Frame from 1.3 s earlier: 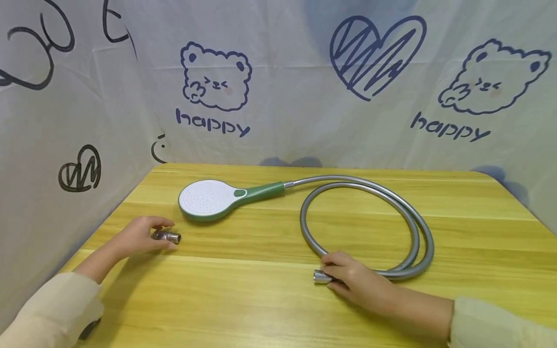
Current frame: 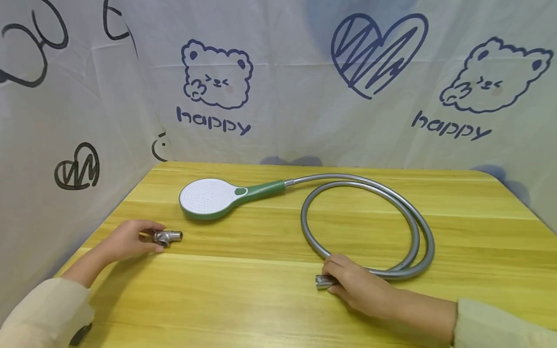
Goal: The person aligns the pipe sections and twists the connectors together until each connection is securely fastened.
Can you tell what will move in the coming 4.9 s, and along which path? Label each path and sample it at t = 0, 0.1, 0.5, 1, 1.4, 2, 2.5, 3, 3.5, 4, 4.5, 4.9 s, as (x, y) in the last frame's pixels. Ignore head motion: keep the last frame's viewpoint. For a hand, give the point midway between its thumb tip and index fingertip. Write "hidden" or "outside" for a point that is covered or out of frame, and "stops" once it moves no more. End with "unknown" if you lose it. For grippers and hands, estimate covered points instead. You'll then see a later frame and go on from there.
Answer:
chrome T-shaped valve: (166, 238) (166, 238) (166, 238) (167, 237) (169, 237) (171, 238) (175, 239) (179, 240) (186, 240) (206, 244) (226, 249) (240, 256)
left hand: (169, 237) (169, 237) (165, 235) (167, 235) (169, 238) (171, 239) (175, 240) (178, 240) (185, 240) (204, 243) (221, 248) (234, 254)

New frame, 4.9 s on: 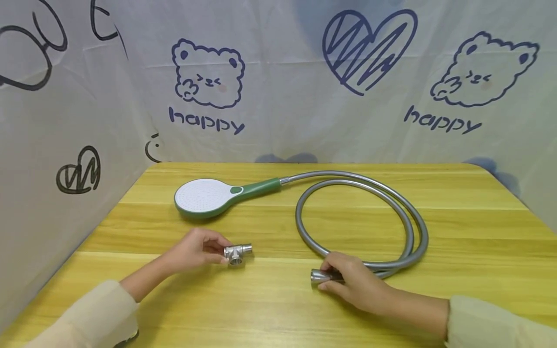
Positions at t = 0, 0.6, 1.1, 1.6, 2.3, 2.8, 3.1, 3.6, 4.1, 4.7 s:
chrome T-shaped valve: (237, 254) (252, 259) (261, 264) (273, 271) (284, 272) (288, 273) stops
left hand: (231, 252) (245, 257) (253, 261) (264, 267) (274, 268) (279, 268) stops

